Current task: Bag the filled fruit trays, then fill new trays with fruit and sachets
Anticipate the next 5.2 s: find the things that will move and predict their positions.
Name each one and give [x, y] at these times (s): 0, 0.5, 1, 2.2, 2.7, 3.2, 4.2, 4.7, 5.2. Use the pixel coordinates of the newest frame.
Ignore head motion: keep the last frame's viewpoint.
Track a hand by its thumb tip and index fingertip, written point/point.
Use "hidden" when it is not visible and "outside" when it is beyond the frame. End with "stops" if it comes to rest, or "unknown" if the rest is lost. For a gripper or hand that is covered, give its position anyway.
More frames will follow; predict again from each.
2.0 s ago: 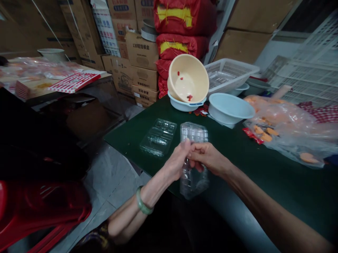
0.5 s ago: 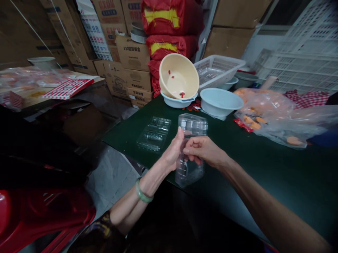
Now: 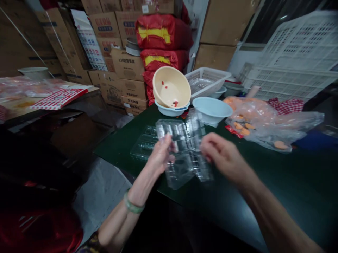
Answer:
clear plastic tray stack: [175, 153] [167, 159] [193, 175] [175, 171] [223, 186] [228, 181] [231, 184] [197, 187] [218, 182]
clear plastic tray: [199, 144] [194, 129] [192, 131] stops
clear plastic tray: hidden hidden hidden hidden hidden hidden hidden [227, 151] [212, 139]
left hand: [169, 134]/[172, 138] [159, 136]/[164, 141] [179, 145]/[194, 154] [166, 149]/[170, 149] [203, 151]/[221, 163] [210, 149]/[229, 161] [234, 160]/[230, 163] [198, 175]/[197, 162] [215, 156]/[210, 155]
right hand: [201, 144]/[204, 150] [201, 128]/[203, 129] [184, 169]/[191, 171] [197, 159]/[202, 162] [212, 183]/[219, 190] [221, 176]/[226, 184] [226, 176]/[231, 186] [247, 145]/[253, 152] [233, 138]/[232, 143]

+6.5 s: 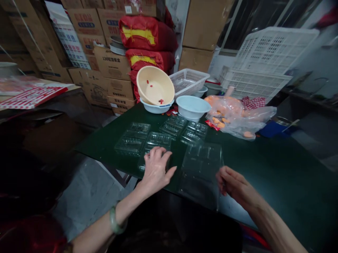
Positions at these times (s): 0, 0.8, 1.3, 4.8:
clear plastic tray stack: [201, 174] [186, 164] [179, 155] [179, 155]
left hand: [175, 166]/[174, 154] [150, 114]/[145, 113] [155, 96]/[154, 102] unknown
right hand: [221, 171]/[224, 180] [187, 139]/[190, 130] [167, 137]/[165, 133] outside

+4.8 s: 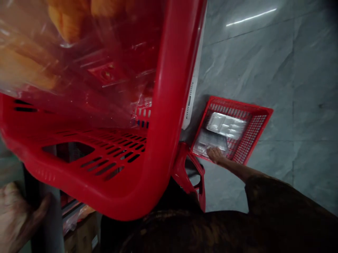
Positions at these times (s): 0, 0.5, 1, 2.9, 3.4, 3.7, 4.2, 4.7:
thin stack of clear plastic trays: [210, 145] [213, 144] [188, 178] [176, 203] outside hidden outside outside
thick stack of clear plastic trays: hidden hidden [218, 143] [220, 141] [152, 143] [87, 145] outside outside
right hand: [208, 156]/[207, 151] [201, 146]/[203, 145] [200, 165]/[201, 171] [238, 141]/[234, 140] unknown

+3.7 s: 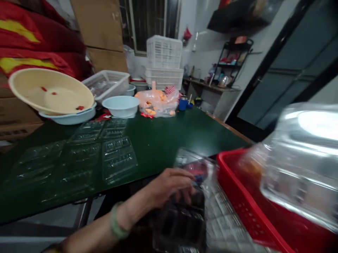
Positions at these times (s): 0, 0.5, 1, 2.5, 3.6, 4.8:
thin stack of clear plastic trays: [185, 197] [142, 120] [134, 126] [120, 149] [150, 144] [138, 151]
thick stack of clear plastic trays: [215, 177] [197, 123] [189, 123] [189, 123] [189, 123] [195, 120]
left hand: [190, 181]/[196, 180] [129, 106]/[141, 111] [129, 117]/[134, 124] [119, 135]/[132, 132] [151, 130]/[142, 130] [177, 135]/[175, 136]

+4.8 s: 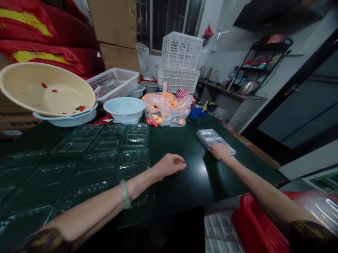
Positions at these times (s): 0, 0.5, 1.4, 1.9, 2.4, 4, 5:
thick stack of clear plastic trays: [215, 142] [190, 147] hidden outside hidden [35, 195] hidden
left hand: [188, 164]/[186, 162] [179, 139]/[179, 138] [140, 233]/[138, 165] [167, 208]/[171, 185] [122, 219]/[150, 234] [89, 163]/[114, 157] [109, 174]/[133, 165]
right hand: [209, 148]/[212, 151] [207, 143]/[209, 140] [117, 212]/[133, 215] unknown

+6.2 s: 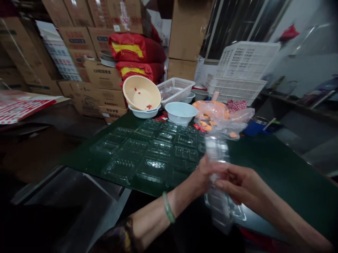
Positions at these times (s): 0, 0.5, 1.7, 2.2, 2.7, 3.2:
thick stack of clear plastic trays: [219, 183] [230, 178] [229, 177] [226, 168] [209, 160] [233, 172]
clear plastic tray: hidden hidden hidden [274, 174] [274, 191] [273, 205]
left hand: [221, 164]/[226, 166] [233, 165]/[239, 169] [238, 166]/[240, 159] [225, 149]/[229, 149] [203, 140]/[212, 141] [233, 155]/[239, 161]
right hand: [220, 175]/[224, 179] [237, 171]/[242, 182] [233, 182]/[229, 182] [288, 170]/[290, 183] unknown

